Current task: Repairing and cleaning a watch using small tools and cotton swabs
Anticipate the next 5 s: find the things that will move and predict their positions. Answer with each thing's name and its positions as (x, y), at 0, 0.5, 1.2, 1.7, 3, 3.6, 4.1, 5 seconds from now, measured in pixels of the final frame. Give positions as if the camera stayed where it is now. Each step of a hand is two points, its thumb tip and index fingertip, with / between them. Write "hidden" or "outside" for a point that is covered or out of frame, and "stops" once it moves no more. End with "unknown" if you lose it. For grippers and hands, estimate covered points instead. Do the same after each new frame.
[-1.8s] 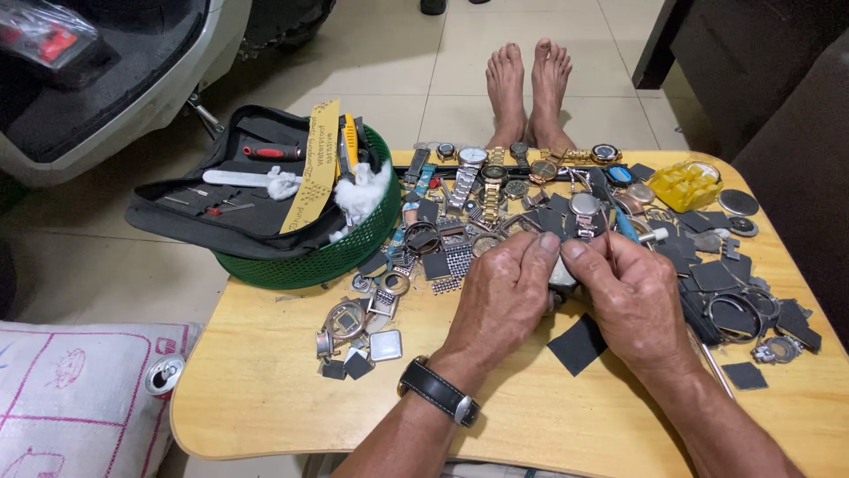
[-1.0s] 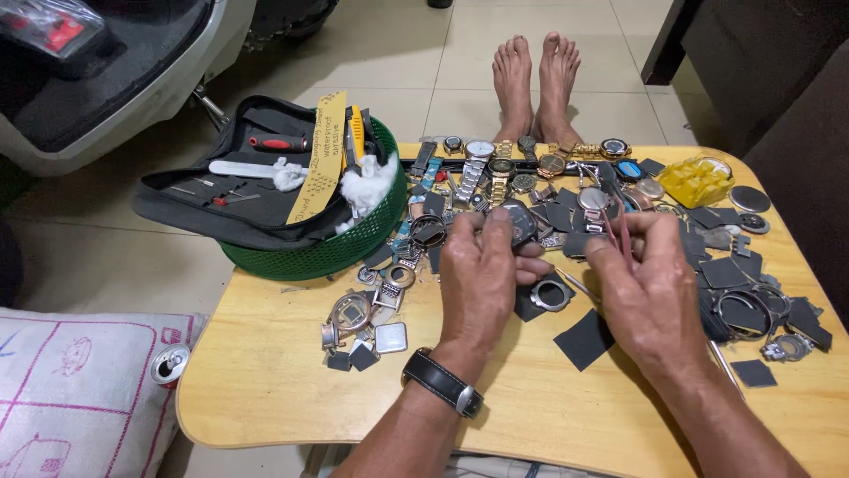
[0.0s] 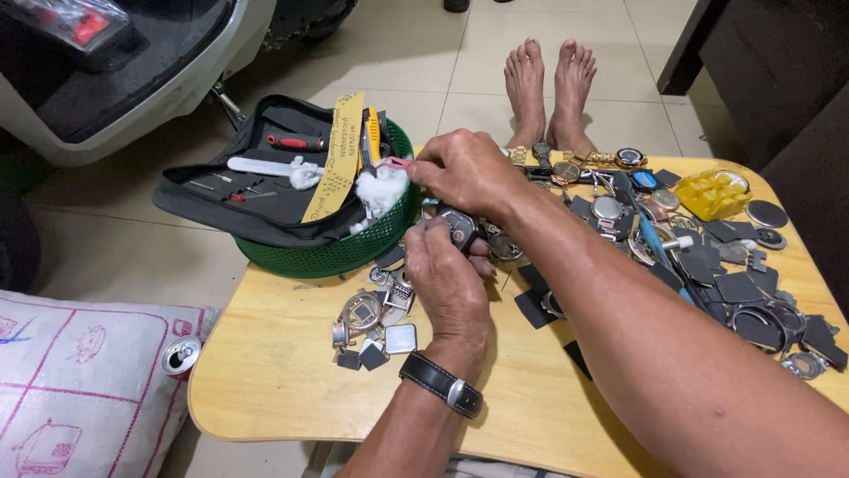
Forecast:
pink tweezers: (397, 163) (511, 184) (532, 227) (532, 234) (563, 253) (581, 245) (575, 254) (575, 263)
black watch case with dark dial: (458, 230) (487, 230) (478, 242) (501, 249) (532, 239) (542, 236) (543, 239) (546, 246)
small cotton wad: hidden (474, 177) (506, 211) (506, 220) (534, 237) (554, 223) (546, 231) (549, 243)
left hand: (441, 221)/(449, 217) (465, 217)/(474, 216) (501, 221)/(499, 216) (489, 223)/(500, 222) (554, 269)/(517, 212) (561, 263)/(530, 211) (566, 266)/(535, 211) (536, 237)/(541, 216)
right hand: (418, 172)/(415, 174) (526, 192)/(522, 202) (549, 244)/(541, 238) (555, 253)/(545, 238) (580, 274)/(576, 258) (597, 267)/(598, 253) (591, 276)/(589, 261) (589, 294)/(588, 264)

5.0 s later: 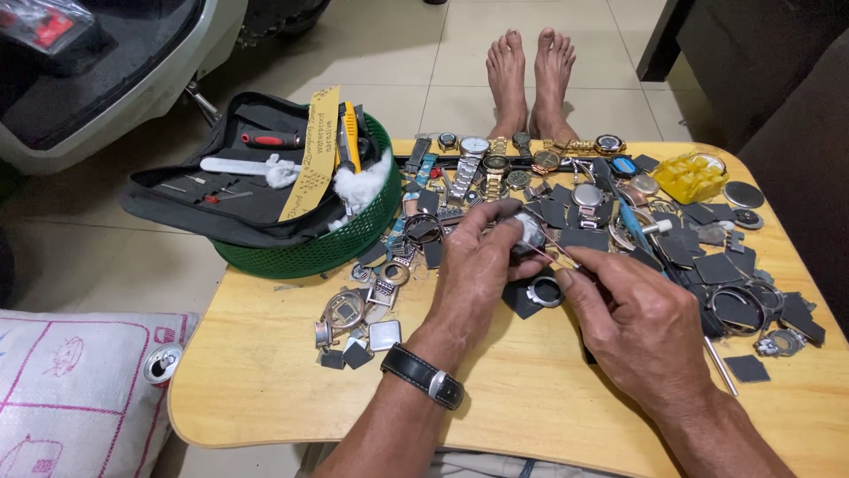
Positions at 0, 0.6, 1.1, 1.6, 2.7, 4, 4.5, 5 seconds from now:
small cotton wad: (528, 232) (535, 223) (527, 231) (536, 215) (523, 227) (530, 231) (526, 229) (526, 221)
left hand: (515, 226)/(520, 205) (547, 264)/(528, 200) (540, 263)/(511, 197) (541, 250)/(524, 200) (529, 248)/(499, 198) (516, 221)/(507, 198) (514, 227)/(514, 202) (520, 243)/(514, 203)
right hand: (568, 281)/(566, 251) (580, 264)/(574, 249) (573, 275)/(563, 254) (579, 257)/(578, 241) (569, 273)/(565, 257) (567, 277)/(563, 261) (562, 285)/(564, 258) (565, 263)/(561, 247)

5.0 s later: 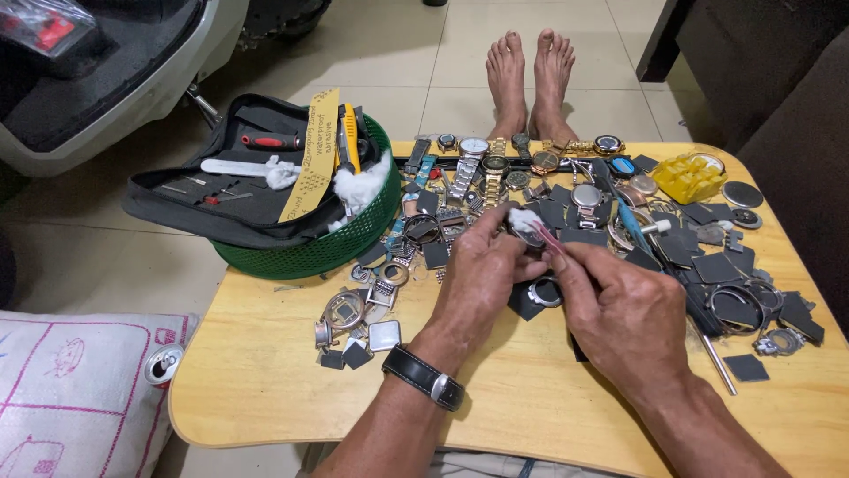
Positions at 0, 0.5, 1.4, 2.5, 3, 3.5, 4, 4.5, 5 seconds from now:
black watch case with dark dial: (524, 228) (506, 215) (513, 221) (522, 228) (526, 225) (526, 224) (526, 233) (521, 225) (525, 223)
left hand: (518, 243)/(512, 203) (500, 221)/(486, 195) (499, 215)/(497, 197) (511, 233)/(512, 202) (507, 229)/(506, 202) (506, 225)/(509, 204) (513, 233)/(510, 202) (501, 223)/(511, 203) (505, 221)/(516, 200)
right hand: (562, 263)/(559, 246) (567, 261)/(565, 248) (559, 274)/(559, 244) (557, 261)/(553, 245) (577, 256)/(576, 241) (568, 246)/(571, 238) (556, 252)/(554, 240) (564, 263)/(558, 248) (568, 257)/(563, 245)

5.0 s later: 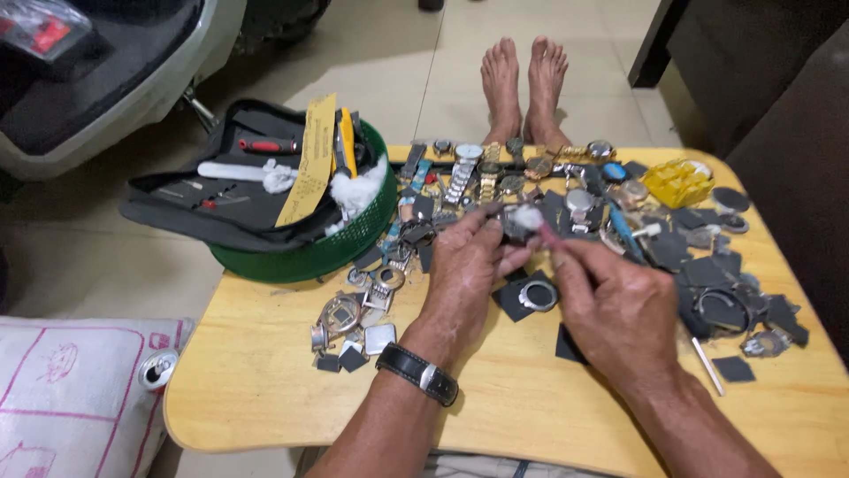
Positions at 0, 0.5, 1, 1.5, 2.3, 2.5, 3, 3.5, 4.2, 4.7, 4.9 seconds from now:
left hand: (500, 223)/(511, 202) (503, 226)/(508, 206) (506, 227)/(510, 206) (522, 222)/(513, 210) (502, 221)/(508, 200) (506, 222)/(508, 203) (498, 230)/(503, 199) stops
right hand: (562, 258)/(557, 246) (560, 271)/(554, 255) (554, 268)/(549, 249) (551, 268)/(546, 251) (560, 273)/(555, 260) (553, 272)/(549, 253) (556, 271)/(548, 256) (564, 274)/(560, 262) (573, 261)/(574, 248) (561, 256)/(559, 248) (571, 265)/(569, 254)

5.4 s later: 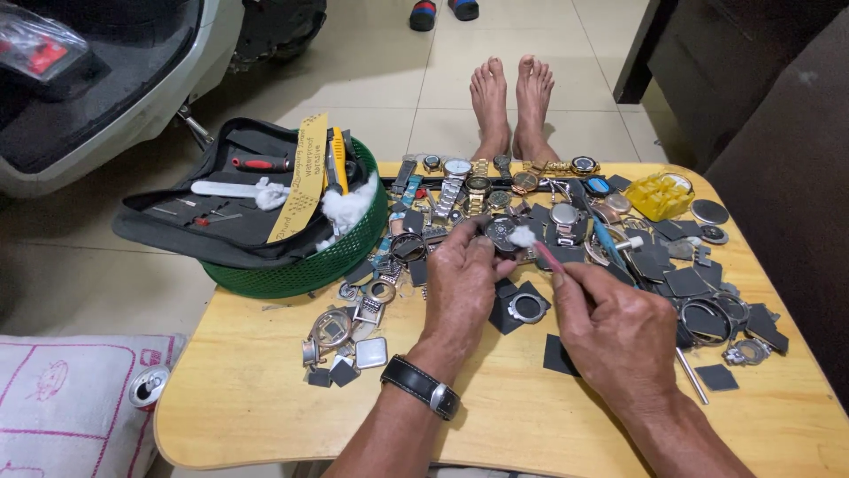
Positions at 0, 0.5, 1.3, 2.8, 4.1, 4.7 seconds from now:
pink tweezers: (548, 256) (551, 249) (579, 239) (453, 201) (702, 158) (687, 160)
black watch case with dark dial: (504, 235) (513, 236) (498, 180) stops
small cotton wad: (521, 236) (526, 229) (557, 214) (423, 186) hidden hidden
left hand: (491, 241)/(490, 215) (497, 241)/(497, 216) (484, 187)/(487, 165) (416, 215)/(437, 232) (445, 221)/(442, 208) (455, 222)/(453, 211)
right hand: (562, 281)/(561, 268) (568, 274)/(567, 261) (588, 261)/(584, 255) (465, 218)/(456, 211) (680, 186)/(703, 196) (669, 187)/(695, 194)

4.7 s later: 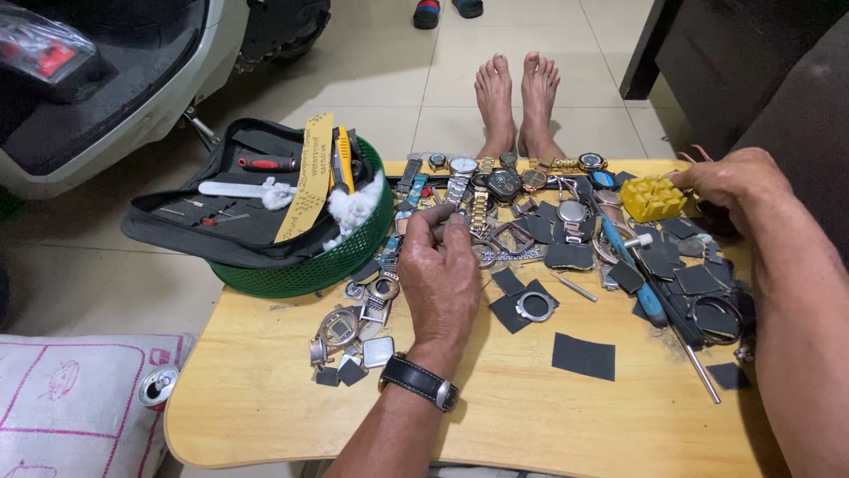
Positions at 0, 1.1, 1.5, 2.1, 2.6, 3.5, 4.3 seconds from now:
pink tweezers: (695, 155) (601, 226) (610, 232) (580, 256) (572, 265) hidden (553, 261)
gold-rimmed white watch case: hidden (538, 249) (543, 249) (530, 245) (534, 253) (525, 251) (519, 251)
left hand: (459, 221)/(457, 209) (523, 253)/(521, 233) (548, 265)/(539, 228) (510, 244)/(530, 258) (512, 233)/(536, 235) (517, 252)/(522, 234) (508, 257)/(510, 232)
right hand: (676, 182)/(703, 190) (551, 247)/(555, 232) (559, 245)/(566, 227) (529, 274)/(541, 231) (520, 274)/(538, 234) (574, 251)/(560, 234) (555, 273)/(554, 264)

